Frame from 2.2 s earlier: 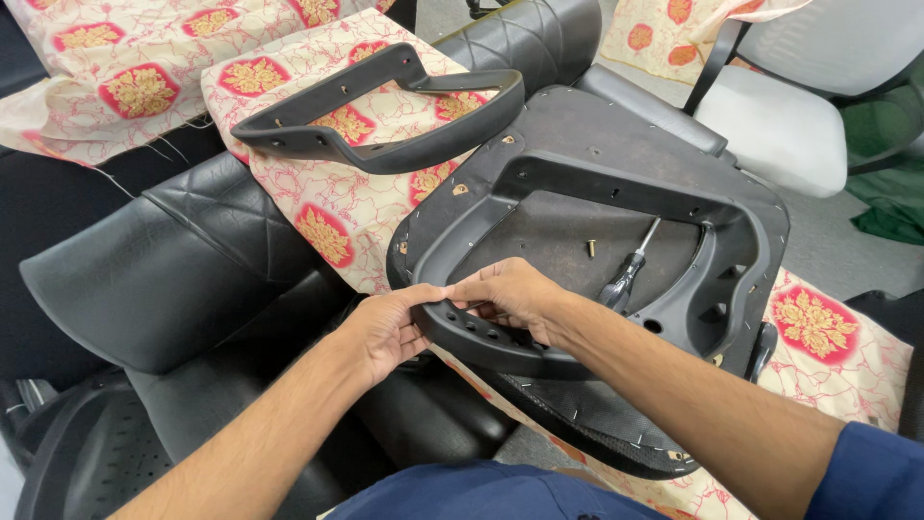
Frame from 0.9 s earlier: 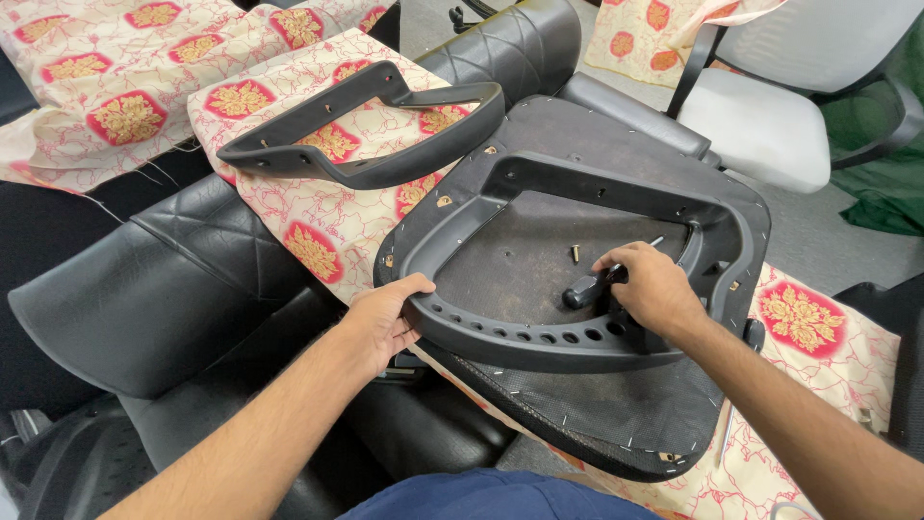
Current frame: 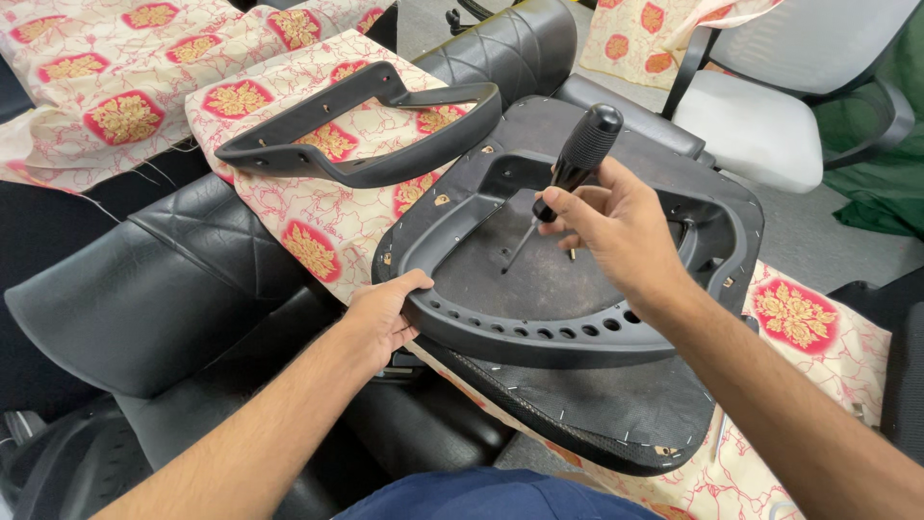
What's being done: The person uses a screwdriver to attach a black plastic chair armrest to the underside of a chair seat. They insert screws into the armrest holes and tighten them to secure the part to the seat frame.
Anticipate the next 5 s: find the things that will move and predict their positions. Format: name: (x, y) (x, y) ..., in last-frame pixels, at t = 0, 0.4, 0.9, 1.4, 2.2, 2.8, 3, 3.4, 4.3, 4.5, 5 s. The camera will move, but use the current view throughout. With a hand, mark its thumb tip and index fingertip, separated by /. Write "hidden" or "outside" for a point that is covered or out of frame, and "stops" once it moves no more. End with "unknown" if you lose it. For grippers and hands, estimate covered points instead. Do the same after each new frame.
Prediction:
black-handled screwdriver: (566, 176) (530, 197) (501, 187) (487, 186) (472, 178) (469, 177) (473, 178) (476, 176) (457, 176) (464, 179) (470, 182)
right hand: (553, 193)/(554, 185) (517, 203)/(520, 198) (491, 194)/(494, 187) (477, 191)/(478, 182) (459, 183)/(466, 174) (456, 188)/(464, 173) (459, 186)/(466, 174) (464, 180)/(469, 168) (448, 197)/(446, 184) (440, 200)/(454, 184) (441, 208)/(460, 195)

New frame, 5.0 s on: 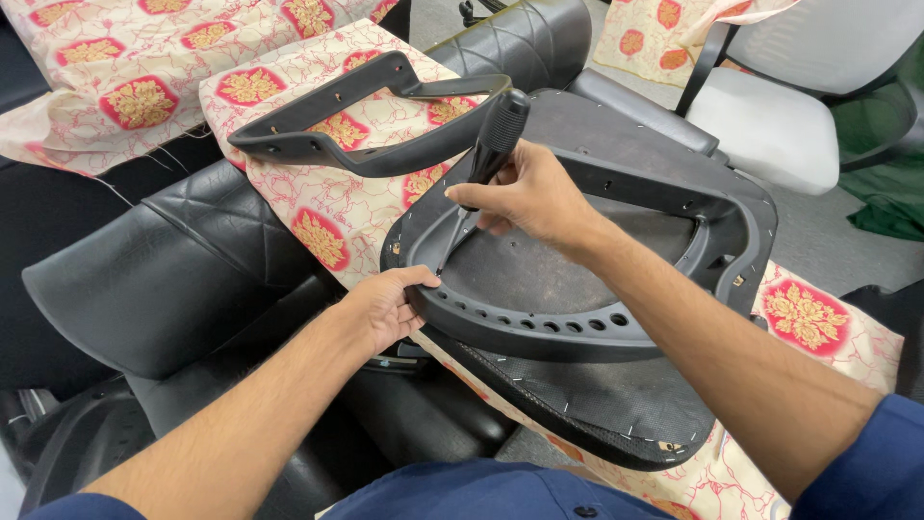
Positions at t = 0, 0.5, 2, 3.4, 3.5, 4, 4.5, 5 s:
black-handled screwdriver: (484, 170) (483, 171) (500, 179) (486, 179) (481, 178) (478, 177) (491, 178) (496, 182)
right hand: (452, 197)/(471, 185) (447, 199)/(470, 190) (487, 203)/(480, 182) (467, 203)/(476, 195) (456, 202)/(470, 194) (463, 203)/(469, 191) (478, 202)/(468, 189) (476, 207)/(483, 194)

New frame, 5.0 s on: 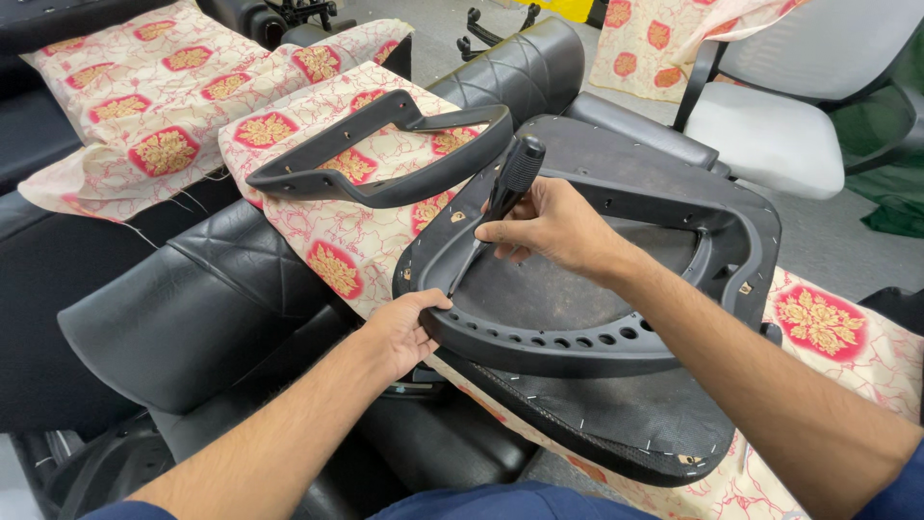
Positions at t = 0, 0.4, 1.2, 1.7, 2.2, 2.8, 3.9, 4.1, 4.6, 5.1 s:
black-handled screwdriver: (498, 207) (490, 207) (484, 203) (490, 200) (484, 206) (484, 207) (480, 217) (481, 216) (480, 220) (473, 220)
right hand: (481, 232)/(487, 218) (481, 231)/(473, 217) (483, 225)/(469, 212) (485, 224)/(475, 213) (479, 231)/(464, 209) (476, 234)/(467, 220) (474, 238)/(463, 222) (471, 243)/(464, 224) (477, 251)/(463, 229) (468, 252)/(454, 227)

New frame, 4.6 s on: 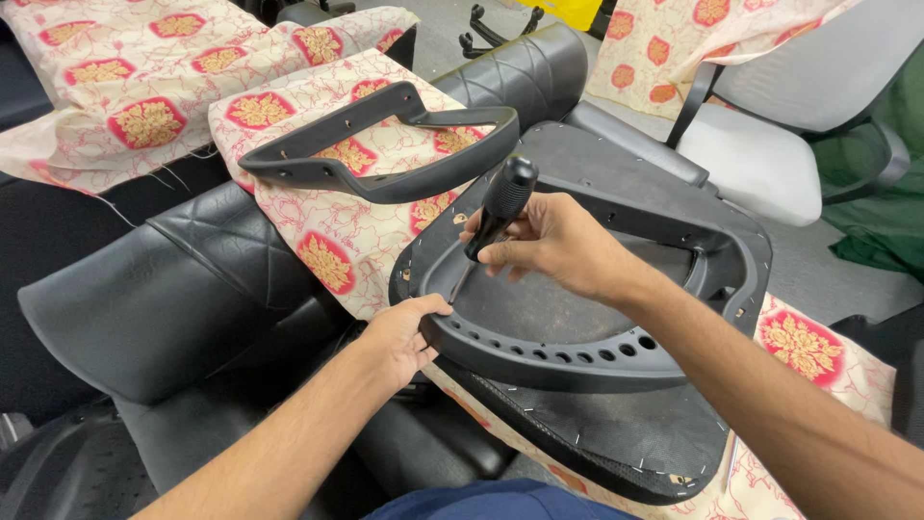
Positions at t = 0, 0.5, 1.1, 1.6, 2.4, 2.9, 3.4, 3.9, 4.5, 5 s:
black-handled screwdriver: (489, 227) (483, 227) (485, 223) (480, 225) (486, 225) (499, 226) (498, 221) (556, 210) (648, 223) (611, 275)
black plastic armrest with a row of holes: (567, 367) (565, 366) (561, 364) (560, 366) (560, 366) (562, 366) (561, 366) (559, 368) (562, 366) (597, 370)
left hand: (446, 308)/(441, 306) (445, 305)/(439, 304) (444, 305)/(437, 307) (443, 307)/(435, 306) (429, 294)/(438, 301) (436, 299)/(438, 304) (437, 300)/(436, 306) (441, 304)/(434, 307) (435, 305)/(380, 292) (559, 340)/(543, 325)
right hand: (484, 258)/(471, 234) (476, 259)/(461, 232) (476, 257)/(464, 229) (470, 253)/(468, 231) (473, 262)/(471, 237) (486, 260)/(476, 239) (481, 254)/(487, 234) (531, 226)/(535, 218) (632, 246)/(620, 229) (617, 287)/(597, 263)

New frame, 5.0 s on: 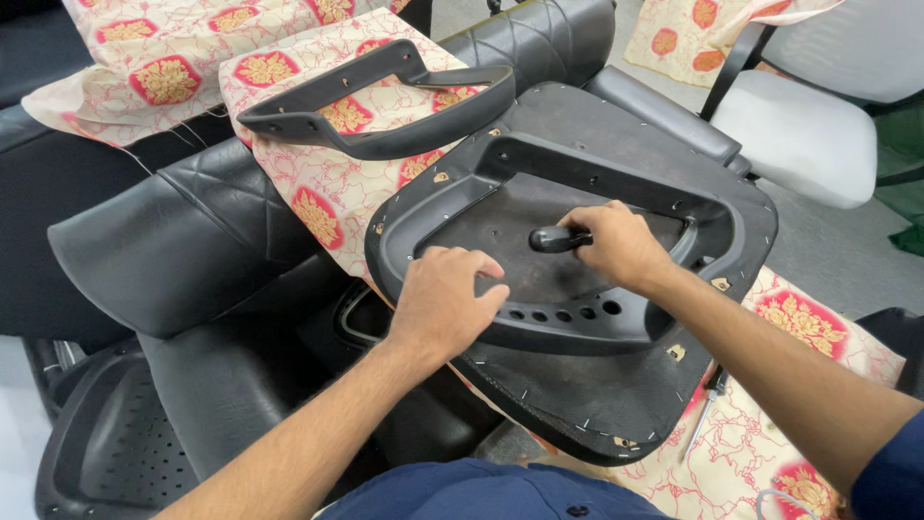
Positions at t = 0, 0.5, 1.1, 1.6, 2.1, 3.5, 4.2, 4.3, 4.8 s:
small dark screw: hidden hidden hidden hidden hidden (546, 270) (513, 304) stops
left hand: (504, 293)/(493, 279) (546, 348)/(529, 301) (551, 336)/(543, 296) (565, 369)/(566, 355) (552, 370)/(552, 359) (504, 276)/(497, 263) (501, 308)/(484, 311) (501, 311)/(488, 310) (505, 308)/(496, 301)
right hand: (582, 251)/(564, 227) (638, 215)/(636, 205) (742, 400)/(735, 398) (737, 467)/(746, 456) (739, 456)/(739, 452) (551, 268)/(551, 269) (514, 299)/(512, 302) stops

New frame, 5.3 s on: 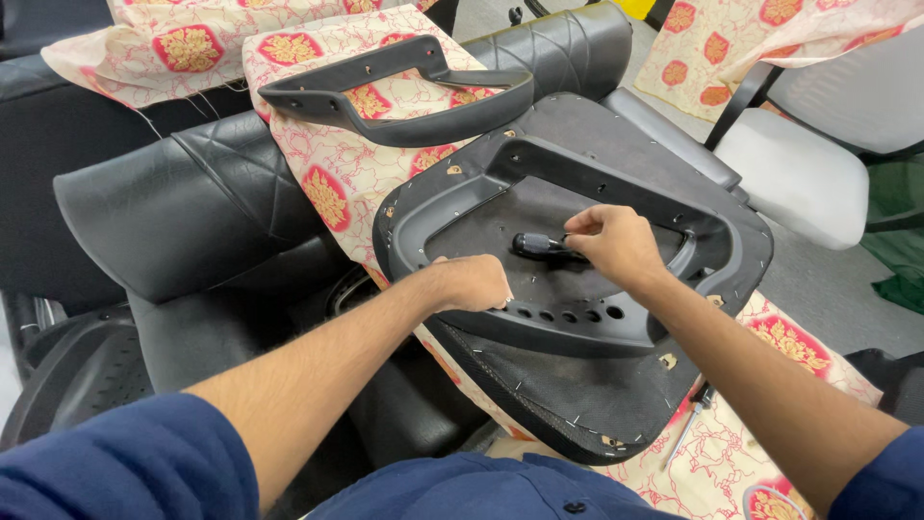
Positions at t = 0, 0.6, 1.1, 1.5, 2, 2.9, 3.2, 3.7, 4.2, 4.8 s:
black-handled screwdriver: (566, 251) (590, 193) (598, 200) (594, 211) (590, 220) (598, 217) stops
left hand: (495, 306)/(487, 310) (505, 291)/(497, 297) (506, 296)/(513, 296) (506, 299)/(507, 302) (508, 300)/(512, 299) (508, 302)/(507, 305) (507, 300)/(506, 304) (504, 303)/(512, 301) (506, 302)/(514, 296) (504, 303)/(506, 307)
right hand: (569, 246)/(570, 233) (591, 212)/(595, 198) (584, 214)/(583, 206) (580, 224)/(579, 216) (568, 236)/(571, 218) (578, 230)/(578, 216) (577, 231)/(576, 215) (579, 239)/(576, 218) (575, 235)/(575, 217) (579, 231)/(580, 220)

